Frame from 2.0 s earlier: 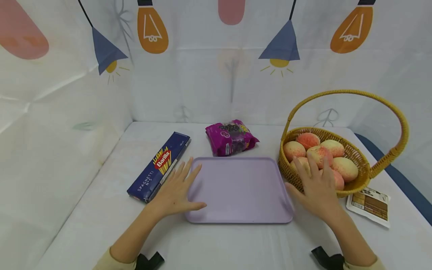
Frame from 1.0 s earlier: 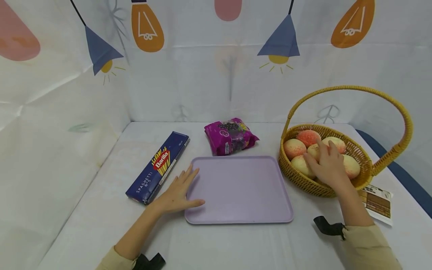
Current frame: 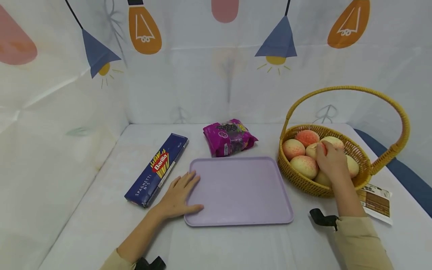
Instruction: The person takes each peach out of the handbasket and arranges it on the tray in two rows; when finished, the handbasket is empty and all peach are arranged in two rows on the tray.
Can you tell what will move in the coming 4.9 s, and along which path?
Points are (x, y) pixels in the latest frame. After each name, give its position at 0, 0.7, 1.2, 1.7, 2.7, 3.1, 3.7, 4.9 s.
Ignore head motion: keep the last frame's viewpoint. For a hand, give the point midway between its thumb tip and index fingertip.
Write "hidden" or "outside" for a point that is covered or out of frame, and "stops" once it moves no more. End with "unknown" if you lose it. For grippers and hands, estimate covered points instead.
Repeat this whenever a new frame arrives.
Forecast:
reddish peach: (317, 152) (317, 147) (315, 146) (315, 147) (297, 143) (279, 147) (258, 150) (225, 153)
right hand: (325, 143) (314, 142) (311, 144) (314, 144) (294, 144) (276, 150) (255, 154) (220, 160)

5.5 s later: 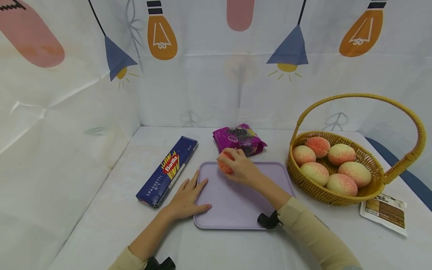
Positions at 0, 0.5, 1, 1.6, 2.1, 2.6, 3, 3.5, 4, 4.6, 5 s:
right hand: (222, 168) (218, 173) (217, 169) (234, 160) (261, 153) (287, 151) (308, 154) (316, 161) (313, 165) stops

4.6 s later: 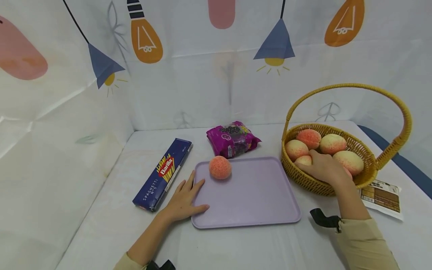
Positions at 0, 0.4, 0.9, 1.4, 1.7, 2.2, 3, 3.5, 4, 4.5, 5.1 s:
yellow-pink peach: (306, 164) (307, 161) (306, 156) (300, 152) (297, 151) (281, 149) (256, 156) (247, 160) (242, 163) stops
right hand: (304, 159) (306, 157) (306, 151) (299, 148) (295, 147) (278, 147) (249, 157) (241, 163) (235, 167) (234, 169) (236, 165)

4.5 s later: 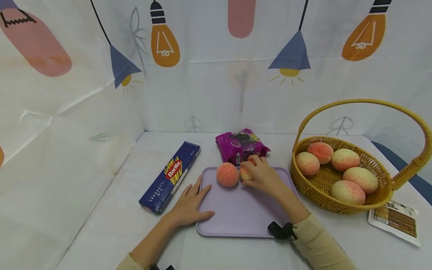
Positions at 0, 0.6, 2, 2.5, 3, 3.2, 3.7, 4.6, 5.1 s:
right hand: (242, 176) (244, 172) (292, 154) (322, 162) (339, 168) (346, 171) (350, 176) (343, 187) (341, 190)

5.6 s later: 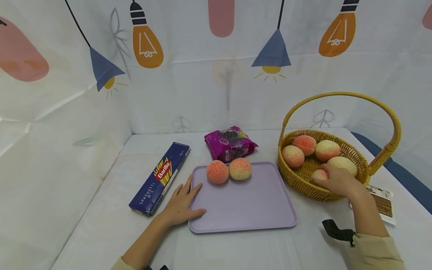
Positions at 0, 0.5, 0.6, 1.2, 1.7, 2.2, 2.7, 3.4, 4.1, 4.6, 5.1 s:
pale yellow peach with pink blush: (323, 178) (323, 177) (323, 177) (320, 172) (319, 166) (315, 161) (303, 155) (278, 156) (263, 161) (261, 164) (258, 167)
right hand: (318, 177) (318, 177) (318, 175) (316, 168) (318, 162) (314, 155) (299, 150) (275, 155) (257, 161) (257, 163) (253, 166)

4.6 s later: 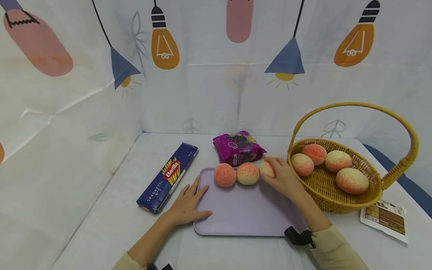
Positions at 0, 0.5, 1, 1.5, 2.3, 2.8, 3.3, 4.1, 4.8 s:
right hand: (265, 168) (261, 171) (260, 171) (260, 169) (271, 165) (287, 160) (297, 163) (299, 166) (307, 166)

